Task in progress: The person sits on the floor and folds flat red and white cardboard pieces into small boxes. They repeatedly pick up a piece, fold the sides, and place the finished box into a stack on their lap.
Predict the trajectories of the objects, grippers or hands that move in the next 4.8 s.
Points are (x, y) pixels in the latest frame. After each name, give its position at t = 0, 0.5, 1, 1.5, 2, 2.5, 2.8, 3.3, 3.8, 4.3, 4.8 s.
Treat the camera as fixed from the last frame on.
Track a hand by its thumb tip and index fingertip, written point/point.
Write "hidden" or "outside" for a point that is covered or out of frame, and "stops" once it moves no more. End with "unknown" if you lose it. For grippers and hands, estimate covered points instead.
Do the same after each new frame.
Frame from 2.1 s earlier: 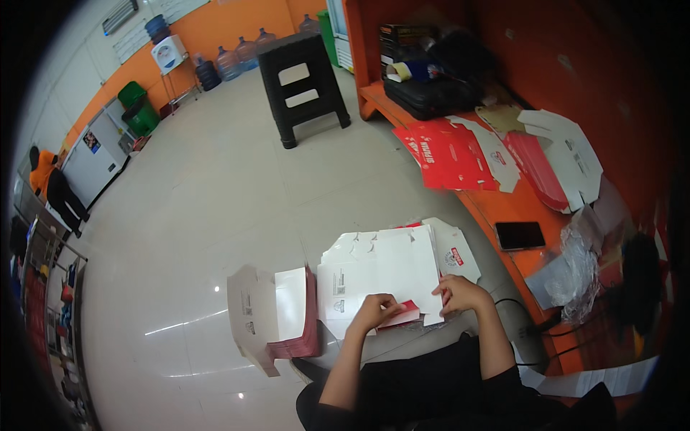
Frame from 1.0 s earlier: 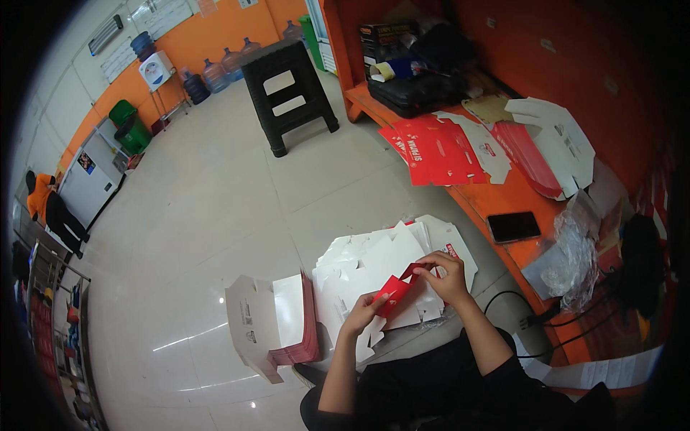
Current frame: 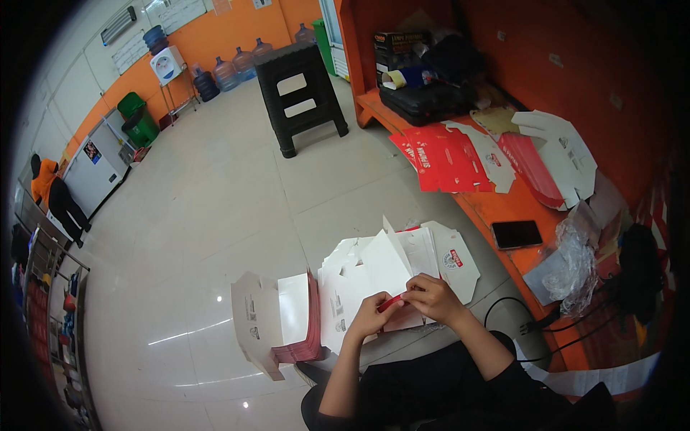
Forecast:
red and white cardboard box: (379, 275) (351, 265) (340, 258) (347, 265) (295, 246) (287, 310) stops
red and white cardboard box: hidden (334, 313) (334, 313) (334, 313) (334, 313) (334, 313) (358, 287) (384, 273) (385, 271) (377, 276) (324, 264)
left hand: (400, 301)/(394, 308) (346, 279)/(362, 276) (319, 279)/(324, 279) (340, 285)/(342, 281) (403, 299)/(396, 281) (412, 317)/(404, 316) (399, 295)/(398, 301) (392, 300)/(394, 303) (399, 307)/(399, 309) (398, 309)/(396, 303) (334, 281)/(347, 264)
right hand: (409, 299)/(407, 297) (388, 330)/(345, 352) (368, 279)/(371, 276) (351, 282)/(364, 281) (279, 289)/(280, 287) (288, 344)/(284, 334) (428, 310)/(422, 283) (434, 290)/(429, 275) (417, 293)/(419, 290) (406, 305)/(404, 301) (395, 320)/(363, 327)

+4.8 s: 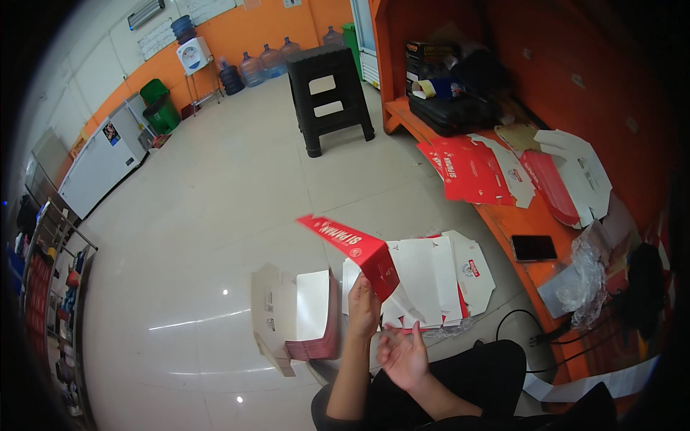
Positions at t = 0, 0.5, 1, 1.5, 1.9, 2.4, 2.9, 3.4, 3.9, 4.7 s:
red and white cardboard box: (363, 259) (357, 251) (372, 249) (340, 250) (312, 301) (307, 308) stops
red and white cardboard box: (418, 280) (418, 280) (418, 280) (418, 280) (418, 280) (404, 282) (414, 277) (400, 277) (376, 276) (371, 267)
left hand: (362, 279)/(376, 264) (357, 275)/(352, 266) (383, 287)/(377, 277) (416, 300)/(404, 283) (423, 325)/(423, 317) (422, 317)/(419, 311) (414, 300)/(415, 305) (422, 310)/(418, 313) (381, 280)/(394, 275) (355, 280)/(364, 288)
right hand: (417, 322)/(385, 326) (421, 280)/(421, 271) (404, 282)/(410, 281) (325, 279)/(322, 272) (305, 338)/(303, 333) (462, 328)/(450, 303) (448, 278)/(453, 275) (430, 301)/(432, 297) (421, 321)/(393, 342) (415, 290)/(419, 280)

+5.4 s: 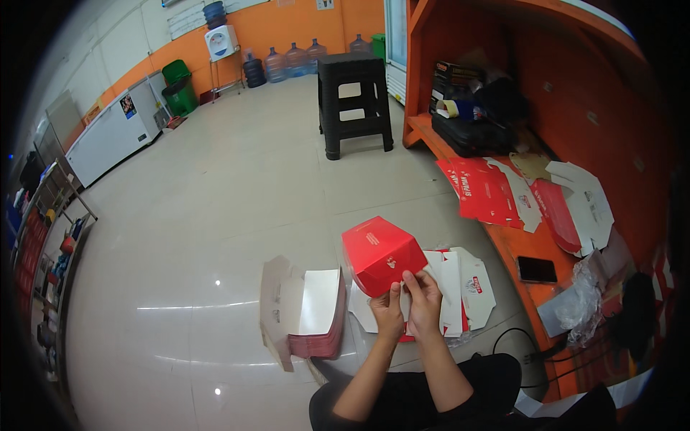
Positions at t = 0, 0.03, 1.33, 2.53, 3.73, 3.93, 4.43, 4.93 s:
red and white cardboard box: (383, 254) (380, 257) (314, 299) stops
red and white cardboard box: (433, 291) (433, 291) (424, 279) (425, 279) (396, 265) (398, 265) (403, 267) (390, 245)
left hand: (391, 285)/(400, 284) (389, 284)/(398, 278) (421, 312)/(418, 312) (425, 309)/(423, 315) (386, 272)/(395, 275) (383, 272)/(386, 276) (395, 279)/(399, 282) (405, 278)/(406, 269)
right hand: (403, 273)/(405, 275) (397, 269)/(400, 271) (457, 305)/(459, 298) (446, 294)/(448, 291) (427, 310)/(416, 310) (435, 292)/(433, 291) (416, 285)/(429, 289) (401, 257)/(404, 247)

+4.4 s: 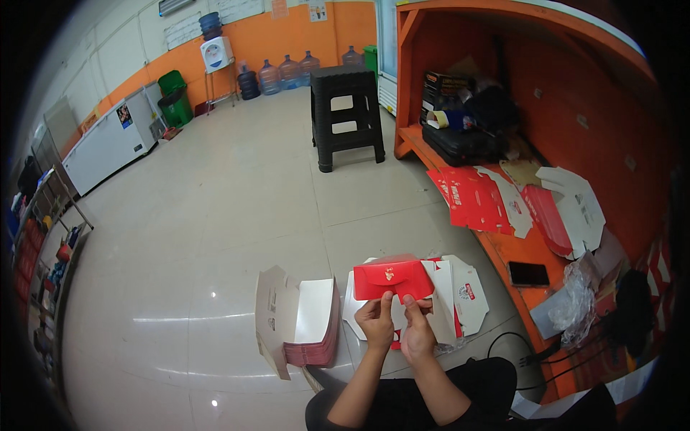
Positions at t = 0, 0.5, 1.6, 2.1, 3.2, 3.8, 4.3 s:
red and white cardboard box: (392, 280) (384, 259) (308, 313) stops
red and white cardboard box: (413, 307) (413, 307) (413, 307) (437, 284) (454, 283) (428, 283) (404, 287)
left hand: (388, 292)/(392, 295) (398, 291)/(398, 283) (417, 340)/(419, 327) (416, 337)/(412, 331) (433, 327)/(438, 326) (430, 328)/(428, 320) (387, 289)/(401, 292)
right hand: (408, 298)/(420, 300) (393, 271)/(396, 261) (436, 323)/(439, 307) (453, 327)/(454, 305) (451, 310)/(453, 303) (436, 320)/(431, 311) (413, 353)/(371, 367)

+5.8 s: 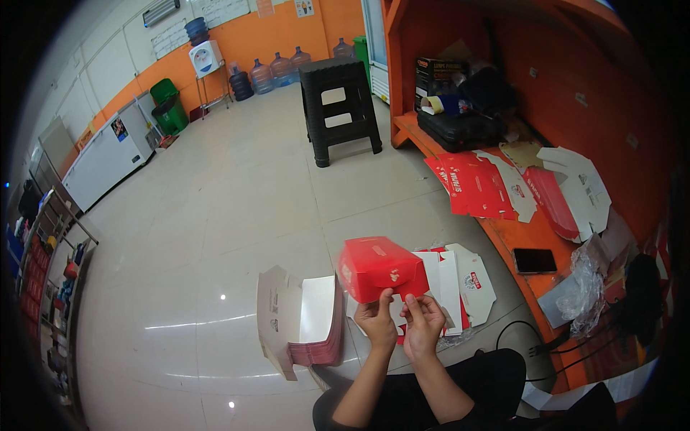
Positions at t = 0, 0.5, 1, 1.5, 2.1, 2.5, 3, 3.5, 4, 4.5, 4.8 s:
red and white cardboard box: (382, 269) (374, 250) (314, 309) stops
red and white cardboard box: (431, 289) (431, 289) (431, 289) (416, 290) (414, 292) (402, 295) (406, 287) (405, 287) (379, 267) (392, 270) (391, 273)
left hand: (390, 290)/(385, 287) (428, 316)/(415, 296) (427, 331)/(427, 325) (425, 311)/(421, 314) (425, 313)/(426, 323) (417, 309)/(419, 324) (416, 311)/(416, 312) (416, 310)/(417, 310) (379, 286)/(378, 279) (363, 283)/(359, 278) (375, 286)/(365, 275)
right hand: (409, 297)/(413, 297) (351, 284)/(352, 280) (304, 347)/(306, 339) (462, 317)/(462, 302) (442, 299)/(445, 293) (433, 316)/(434, 312) (433, 310)/(433, 305) (433, 310)/(432, 305) (428, 335)/(391, 344) (422, 295)/(429, 286) (407, 289)/(417, 290)

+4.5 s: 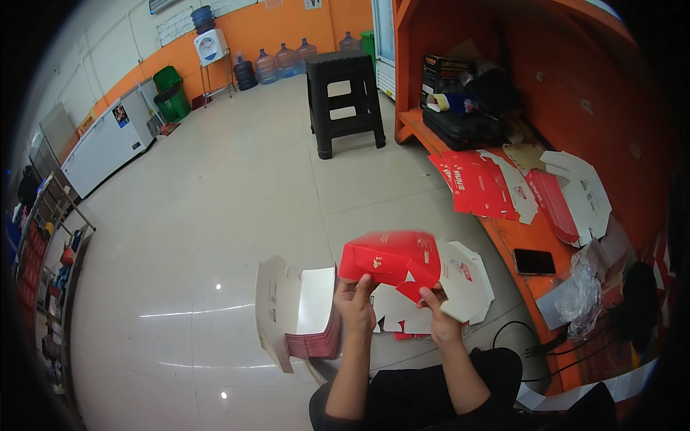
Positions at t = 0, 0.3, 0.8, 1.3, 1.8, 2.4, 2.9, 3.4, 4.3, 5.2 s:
red and white cardboard box: (394, 264) (392, 267) (393, 269) (381, 240) (311, 297) (313, 299) stops
red and white cardboard box: (404, 307) (404, 307) (404, 307) (404, 307) (404, 307) (404, 307) (404, 307) (401, 281) (429, 260) (383, 262)
left hand: (365, 275)/(362, 270) (377, 279)/(367, 267) (386, 281)/(375, 271) (394, 287)/(396, 270) (423, 329)/(421, 319) (427, 323)/(425, 320) (429, 314)/(428, 312) (427, 321)/(426, 326) (430, 318)/(428, 317) (373, 272)/(391, 265)
right hand: (424, 290)/(431, 282) (409, 284)/(419, 284) (410, 282)/(418, 282) (377, 259)/(380, 250) (291, 336)/(297, 331) (311, 327)/(310, 326) (402, 344)/(396, 308) (460, 308)/(463, 309) (448, 307)/(451, 303) (414, 324)/(388, 328)

